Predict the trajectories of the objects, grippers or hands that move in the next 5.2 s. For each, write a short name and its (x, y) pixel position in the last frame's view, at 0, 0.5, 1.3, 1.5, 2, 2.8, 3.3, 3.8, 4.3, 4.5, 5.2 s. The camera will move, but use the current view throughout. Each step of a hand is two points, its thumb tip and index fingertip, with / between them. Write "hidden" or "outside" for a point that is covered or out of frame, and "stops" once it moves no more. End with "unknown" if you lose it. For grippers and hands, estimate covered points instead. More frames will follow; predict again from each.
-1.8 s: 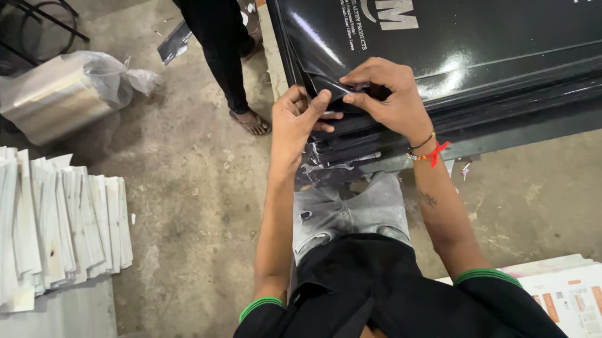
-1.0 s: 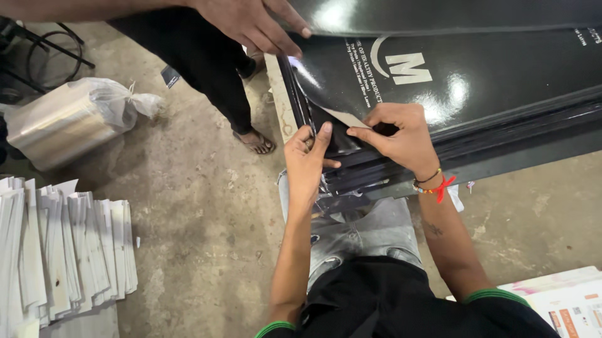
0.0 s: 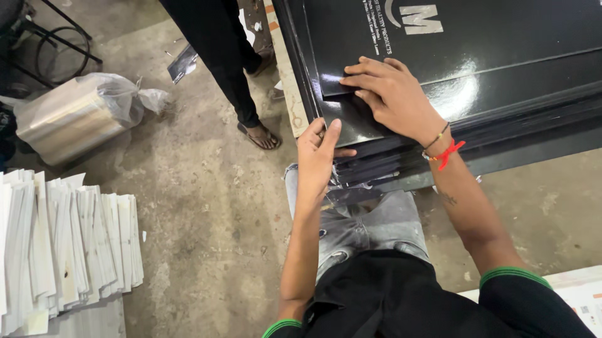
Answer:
glossy black printed sheet: (442, 38) (462, 19) (462, 19) (462, 19) hidden hidden hidden hidden hidden hidden hidden
glossy black printed sheet: (461, 99) (464, 101) (465, 70) (460, 59) (474, 26) (466, 46) (466, 46) (466, 46) hidden hidden hidden
glossy black printed sheet: hidden hidden hidden hidden (380, 92) (380, 92) (380, 92) (441, 89) (452, 55) (449, 54) (518, 54)
left hand: (336, 120)/(345, 123) (339, 119)/(334, 137) (329, 111)/(343, 125) (337, 116)/(338, 129) (340, 123)/(334, 140) (342, 126)/(343, 135) (335, 126)/(340, 126) (326, 115)/(338, 118) (333, 136)/(321, 125) (343, 132)/(323, 122) (326, 137)/(321, 118)
right hand: (361, 96)/(345, 83) (360, 140)/(356, 109) (372, 133)/(375, 118) (377, 117)/(381, 111) (442, 47)/(446, 53) (352, 136)/(343, 131) (379, 272)/(352, 268) (362, 147)/(353, 127) (368, 131)/(361, 121) (366, 126)/(365, 115) (443, 49)/(451, 37)

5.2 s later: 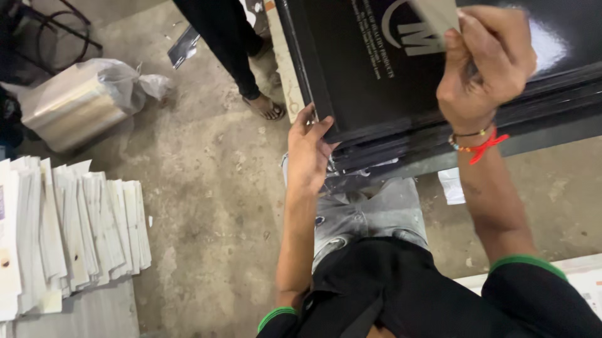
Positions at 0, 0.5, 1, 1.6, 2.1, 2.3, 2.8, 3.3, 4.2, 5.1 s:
glossy black printed sheet: (527, 33) (433, 44) (421, 30) hidden hidden hidden hidden hidden hidden hidden
glossy black printed sheet: (395, 66) (395, 66) (439, 77) (451, 50) (466, 38) (442, 36) (443, 39) (443, 39) hidden hidden
glossy black printed sheet: hidden hidden hidden hidden hidden (468, 81) (455, 81) (452, 73) (438, 32) (429, 26)
left hand: (328, 122)/(323, 102) (330, 118)/(323, 104) (333, 113)/(320, 104) (330, 117)/(324, 103) (334, 115)/(326, 105) (335, 114)/(328, 104) (332, 115)/(324, 103) (324, 111)/(328, 105) (336, 106)/(329, 101) (332, 112)/(333, 103)
right hand: (449, 28)/(457, 15) (348, 110)/(348, 92) (360, 122)/(354, 103) (380, 88)/(391, 89) (399, 61)/(389, 58) (359, 93)/(342, 87) (362, 126)/(356, 113) (366, 116)/(369, 105) (371, 85)/(369, 72) (374, 83)/(347, 66)

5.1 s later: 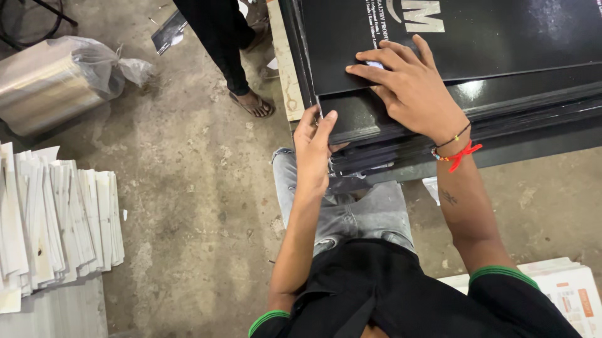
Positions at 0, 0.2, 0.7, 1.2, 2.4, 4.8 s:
glossy black printed sheet: (451, 39) (451, 39) (441, 32) (441, 32) hidden hidden
glossy black printed sheet: (470, 99) (470, 99) (455, 97) (452, 74) (441, 44) hidden
right hand: (378, 90)/(351, 70) (376, 97)/(364, 71) (378, 126)/(377, 97) (380, 108)/(381, 96) (379, 92)/(358, 74) (385, 109)/(382, 96)

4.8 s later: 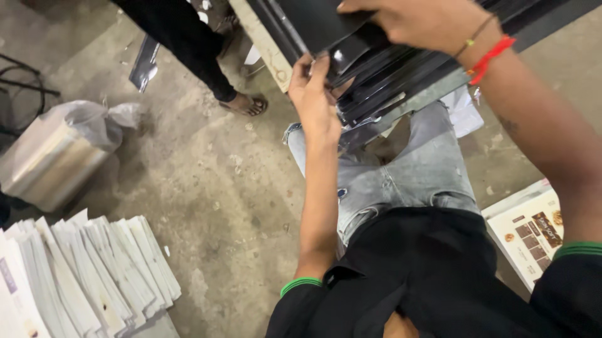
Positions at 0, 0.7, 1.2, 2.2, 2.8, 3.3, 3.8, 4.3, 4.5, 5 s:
glossy black printed sheet: (329, 17) outside outside hidden hidden hidden hidden hidden hidden hidden
glossy black printed sheet: (362, 49) outside outside outside outside outside outside hidden hidden hidden
glossy black printed sheet: hidden hidden hidden (394, 3) (394, 3) (394, 3) outside outside outside outside
left hand: (321, 58)/(320, 53) (323, 53)/(321, 57) (317, 56)/(319, 52) (336, 66)/(326, 61) (339, 62)/(328, 61) (336, 61)/(326, 59) (334, 57)/(325, 59) (318, 62)/(323, 63) (326, 58)/(325, 56) (332, 57)/(326, 56)
right hand: (376, 27)/(369, 14) (371, 52)/(357, 10) (376, 36)/(364, 5) outside (377, 28)/(356, 5) (378, 37)/(357, 9) (381, 56)/(371, 18) (382, 28)/(378, 5) outside (372, 29)/(342, 9)

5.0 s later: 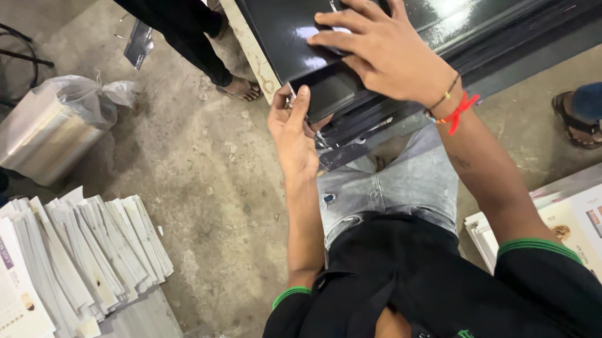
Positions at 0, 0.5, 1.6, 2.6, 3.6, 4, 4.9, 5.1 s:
glossy black printed sheet: (376, 21) (355, 15) (281, 13) hidden hidden hidden hidden hidden
glossy black printed sheet: (339, 86) (342, 75) (380, 34) outside (368, 9) (300, 4) hidden hidden
glossy black printed sheet: hidden hidden hidden (350, 70) (350, 70) (386, 34) (394, 5) (382, 16)
left hand: (303, 89)/(298, 84) (304, 88)/(301, 86) (287, 92)/(295, 90) (311, 82)/(301, 83) (306, 91)/(299, 77) (311, 87)/(299, 76) (302, 83)/(300, 82) (301, 82)/(299, 77)
right hand: (347, 63)/(312, 42) (342, 46)/(323, 16) (342, 82)/(344, 65) (379, 6)/(370, 3) (350, 74)/(336, 53) (356, 109)/(342, 67) (407, 19)/(383, 11) (362, 38)/(331, 26)

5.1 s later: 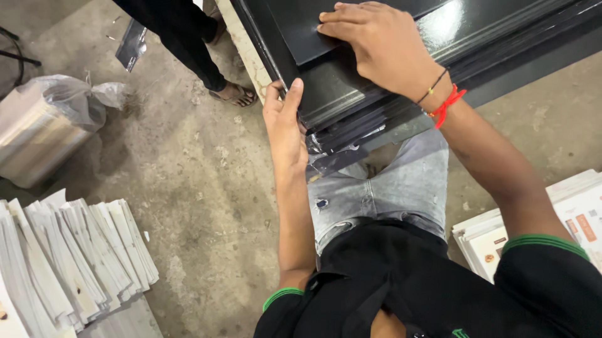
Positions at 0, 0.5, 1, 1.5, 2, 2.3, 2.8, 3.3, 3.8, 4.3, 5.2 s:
glossy black printed sheet: (376, 19) (373, 21) (361, 23) (361, 23) hidden hidden hidden hidden hidden hidden hidden
glossy black printed sheet: (343, 80) (343, 80) (370, 64) (386, 32) (377, 26) (384, 11) (358, 19) (352, 20) (350, 10) hidden hidden
glossy black printed sheet: hidden hidden hidden hidden hidden (333, 54) (340, 77) (345, 68) (383, 53) (392, 22) (355, 23)
left hand: (297, 83)/(295, 78) (299, 82)/(294, 76) (302, 79)/(293, 82) (278, 84)/(291, 76) (298, 85)/(301, 75) (302, 81)/(303, 80) (297, 80)/(291, 75) (298, 81)/(303, 73) (296, 79)/(304, 74) (292, 84)/(296, 77) (300, 81)/(299, 74)
right hand: (356, 41)/(327, 29) (348, 58)/(321, 44) (344, 100)/(337, 75) (344, 69)/(345, 59) (338, 66)/(343, 57) (367, 16)/(354, 12) (313, 46)/(288, 37) (319, 78)/(303, 37) (340, 102)/(326, 62) (348, 73)/(331, 51) (345, 43)/(301, 35)

